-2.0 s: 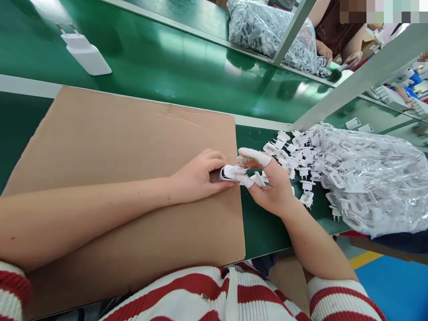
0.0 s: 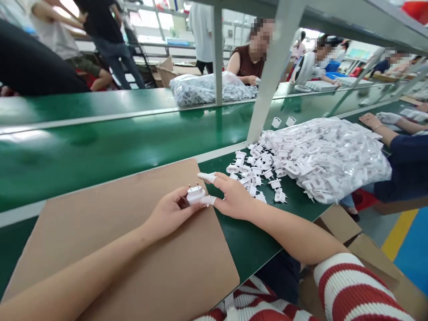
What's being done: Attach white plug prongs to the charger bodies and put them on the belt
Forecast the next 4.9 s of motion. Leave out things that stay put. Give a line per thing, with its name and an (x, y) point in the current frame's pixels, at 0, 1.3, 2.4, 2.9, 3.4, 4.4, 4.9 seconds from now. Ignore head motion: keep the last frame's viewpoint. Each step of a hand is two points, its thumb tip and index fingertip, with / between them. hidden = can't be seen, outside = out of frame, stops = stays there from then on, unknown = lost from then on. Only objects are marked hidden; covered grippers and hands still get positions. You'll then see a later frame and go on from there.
white charger body: (196, 197) (37, 181) stops
white plug prong cap: (194, 189) (17, 177) stops
white charger body: (276, 122) (276, 122) (276, 122) (276, 122) (276, 122) (210, 134) (196, 202)
white plug prong cap: hidden (217, 175) (212, 174) (206, 170) (203, 171) (233, 156) (220, 177)
left hand: (205, 200)/(202, 196) (225, 176)/(226, 170) (219, 168)/(218, 169) (215, 166)/(217, 169) (214, 165)/(216, 170) (217, 137)/(212, 133) (211, 205)/(211, 188)
right hand: (204, 197)/(198, 174) (223, 179)/(212, 164) (222, 177)/(218, 169) (222, 174)/(214, 166) (218, 181)/(211, 175) (231, 155)/(234, 153) (218, 179)/(214, 172)

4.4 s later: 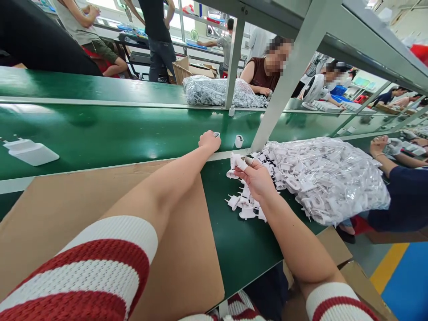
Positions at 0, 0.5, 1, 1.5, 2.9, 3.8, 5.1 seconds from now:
white charger body: (216, 136) (196, 204) (181, 213) (179, 214) (145, 146) stops
white plug prong cap: (235, 161) (219, 181) (208, 203) (207, 205) (140, 138) stops
white charger body: (239, 141) (239, 141) (239, 141) (239, 141) (189, 146) (201, 204) (185, 207)
white plug prong cap: hidden hidden hidden hidden (195, 193) (157, 208) (164, 211)
left hand: (222, 141)/(217, 136) (206, 209)/(209, 191) (206, 215)/(205, 213) (203, 213)/(204, 213) (195, 151)/(192, 142) (207, 212)/(204, 210) (205, 213)/(198, 213)
right hand: (235, 161)/(238, 159) (218, 183)/(215, 176) (208, 205)/(194, 204) (210, 203)/(197, 208) (217, 186)/(218, 174) (208, 200)/(194, 199) (209, 202)/(200, 203)

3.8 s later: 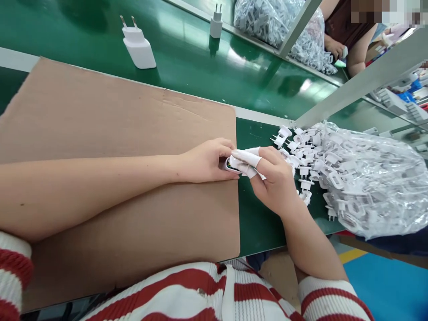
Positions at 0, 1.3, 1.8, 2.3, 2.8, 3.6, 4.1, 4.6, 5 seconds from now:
white charger body: (229, 164) (226, 165) (262, 82) hidden hidden hidden hidden hidden hidden
white plug prong cap: (235, 162) (229, 166) (252, 74) outside outside outside outside outside hidden
left hand: (240, 177)/(234, 172) (238, 177)/(228, 173) (232, 98)/(215, 94) (287, 113)/(272, 116) (294, 154)/(267, 146) (305, 163)/(292, 159) (305, 149)/(292, 149) (297, 184)/(289, 178) (295, 172)/(278, 173)
right hand: (249, 165)/(235, 159) (246, 167)/(236, 165) (248, 150)/(257, 130) (282, 147)/(328, 113) (276, 150)/(306, 113) (284, 141)/(306, 120) (277, 142)/(311, 120) (260, 152)/(311, 121) (261, 153)/(313, 119)

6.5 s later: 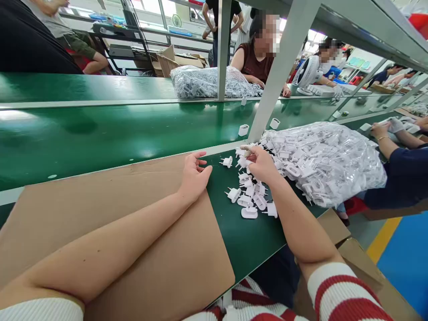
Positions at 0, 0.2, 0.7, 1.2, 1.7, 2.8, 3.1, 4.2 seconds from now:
white charger body: (243, 130) (243, 130) (243, 130) (221, 132) (206, 171) (189, 204) (189, 201) (115, 156)
white plug prong cap: (243, 155) (243, 156) (245, 148) (242, 150) (231, 161) (190, 201) (195, 196) (108, 149)
white charger body: (275, 123) (275, 123) (275, 123) (275, 123) (275, 123) (275, 123) (275, 123) (211, 132)
left hand: (210, 167)/(206, 154) (210, 168)/(208, 155) (210, 163)/(208, 155) (228, 138)/(219, 129) (214, 176)/(210, 170) (207, 204)/(204, 203) (207, 203)/(203, 200) (218, 139)/(205, 130)
right hand: (250, 167)/(239, 150) (245, 162)/(238, 149) (244, 151)/(241, 148) (240, 154)/(241, 146) (229, 161)/(230, 157) (205, 193)/(198, 198) (206, 192)/(201, 186) (232, 161)/(230, 150)

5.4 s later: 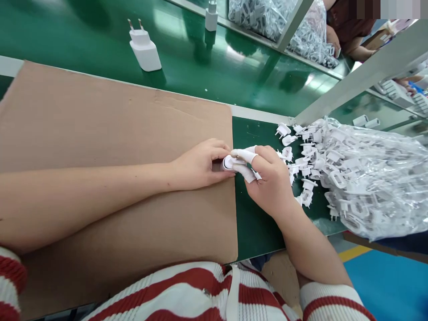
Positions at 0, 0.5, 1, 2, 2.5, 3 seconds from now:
white charger body: (225, 164) (226, 165) (223, 159) (214, 132) hidden hidden
white plug prong cap: (230, 161) (229, 163) (229, 160) (222, 126) hidden hidden
left hand: (237, 173)/(235, 171) (237, 173)/(232, 172) (236, 168)/(228, 168) (235, 141)/(222, 137) unknown
right hand: (242, 162)/(232, 160) (241, 163)/(231, 165) (245, 159)/(238, 169) (233, 163)/(240, 141) (226, 163)/(233, 137) (232, 157)/(232, 142)

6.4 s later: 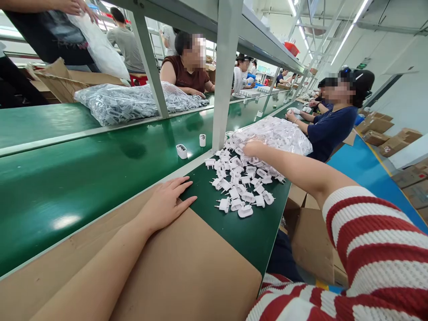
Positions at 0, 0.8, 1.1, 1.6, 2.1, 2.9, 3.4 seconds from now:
white charger body: (182, 152) (182, 152) (182, 152) (182, 152) (182, 152) (120, 185) (117, 179)
white charger body: (203, 140) (203, 140) (203, 140) (203, 140) (203, 140) (203, 140) (127, 172)
white plug prong cap: hidden hidden (206, 144) (206, 144) (206, 144) (175, 161) (179, 187)
left hand: (196, 196)/(193, 183) (196, 197)/(194, 183) (196, 196)/(194, 183) (196, 196)/(194, 183) (195, 196)/(193, 183) (135, 179)/(118, 168) (129, 174)/(125, 171)

